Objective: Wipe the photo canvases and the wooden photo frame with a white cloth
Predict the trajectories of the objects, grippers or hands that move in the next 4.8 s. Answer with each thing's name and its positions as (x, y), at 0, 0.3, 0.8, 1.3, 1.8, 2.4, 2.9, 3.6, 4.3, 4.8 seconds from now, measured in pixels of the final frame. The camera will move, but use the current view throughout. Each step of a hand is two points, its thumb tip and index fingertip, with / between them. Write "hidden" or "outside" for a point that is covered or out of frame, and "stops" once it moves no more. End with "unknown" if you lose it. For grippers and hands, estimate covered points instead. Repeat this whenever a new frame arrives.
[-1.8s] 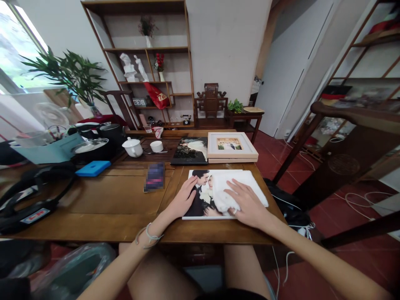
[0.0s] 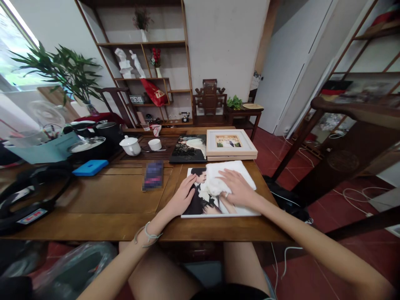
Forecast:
white cloth: (230, 178) (240, 178) (234, 180) (240, 189) (233, 176) (232, 208) (223, 179) (219, 183) (218, 169) (211, 168)
right hand: (225, 192)/(216, 179) (235, 196)/(226, 183) (229, 193)/(221, 180) (235, 211)/(224, 193) (225, 186)/(221, 176) (224, 232)/(214, 209) (211, 196)/(208, 183) (203, 201)/(203, 186) (207, 173)/(207, 174) (203, 171)/(203, 171)

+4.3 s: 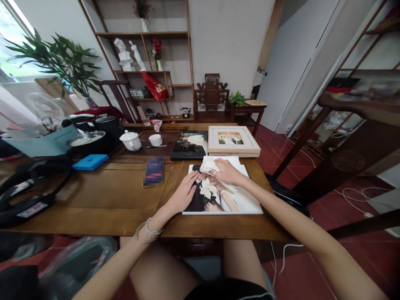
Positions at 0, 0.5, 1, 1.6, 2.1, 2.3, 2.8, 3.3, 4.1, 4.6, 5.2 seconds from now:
white cloth: (220, 166) (213, 164) (242, 189) (233, 165) (240, 202) (236, 180) (239, 192) (231, 170) (225, 175) (222, 206) (217, 202)
right hand: (209, 170)/(209, 171) (205, 168)/(205, 168) (234, 207)/(222, 191) (224, 174)/(219, 164) (239, 224)/(220, 202) (231, 193)/(220, 178) (234, 215)/(219, 194) (221, 179)/(215, 165) (213, 185)/(208, 172) (209, 234)/(200, 207) (200, 224)/(197, 202)

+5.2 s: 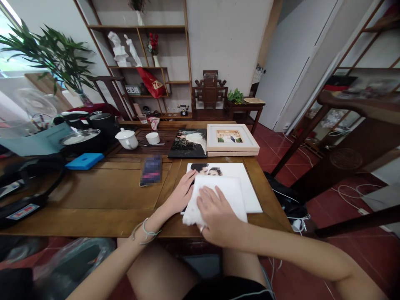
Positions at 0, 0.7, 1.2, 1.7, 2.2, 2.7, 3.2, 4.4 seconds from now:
white cloth: (216, 202) (209, 165) (223, 164) (237, 197) (236, 167) (242, 193) (232, 170) (222, 205)
right hand: (199, 225)/(196, 202) (196, 167)/(197, 171) (217, 167)/(215, 165) (231, 215)/(218, 197) (228, 176)/(221, 165) (237, 217)/(222, 199) (225, 181)/(218, 167) (213, 231)/(201, 206)

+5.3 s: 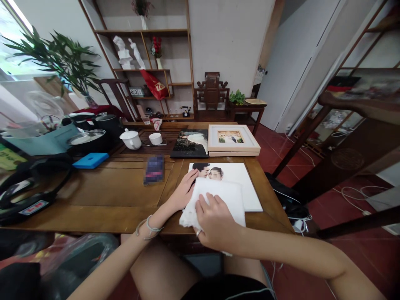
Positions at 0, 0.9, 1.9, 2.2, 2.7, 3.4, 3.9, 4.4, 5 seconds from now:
white cloth: (214, 208) (201, 163) (234, 189) (239, 171) (243, 186) (243, 204) (236, 166) (235, 191) (226, 205)
right hand: (196, 226)/(196, 202) (189, 164)/(194, 167) (226, 207)/(217, 189) (235, 186)/(226, 172) (242, 202)/(227, 186) (247, 225)/(225, 201) (232, 179)/(225, 166) (236, 211)/(220, 192) (224, 229)/(208, 205)

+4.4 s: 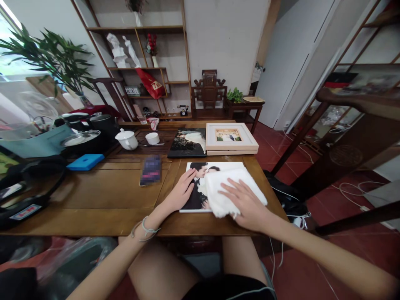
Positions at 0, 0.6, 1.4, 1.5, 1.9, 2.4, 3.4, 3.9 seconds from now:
white cloth: (233, 191) (224, 205) (215, 205) (217, 195) (215, 199) (219, 170) (241, 167) (231, 177)
right hand: (234, 210)/(218, 192) (222, 229)/(206, 205) (203, 225)/(196, 200) (206, 213)/(201, 192) (201, 225)/(197, 197) (208, 178)/(205, 175) (235, 179)/(227, 169) (227, 190)/(218, 174)

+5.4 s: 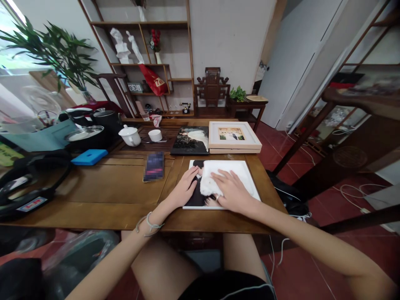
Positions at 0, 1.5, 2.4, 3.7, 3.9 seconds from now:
white cloth: (226, 179) (218, 194) (217, 190) (218, 170) (221, 197)
right hand: (217, 193)/(210, 177) (208, 219)/(200, 196) (205, 200)/(206, 191) (209, 189)/(204, 177) (214, 221)/(203, 201)

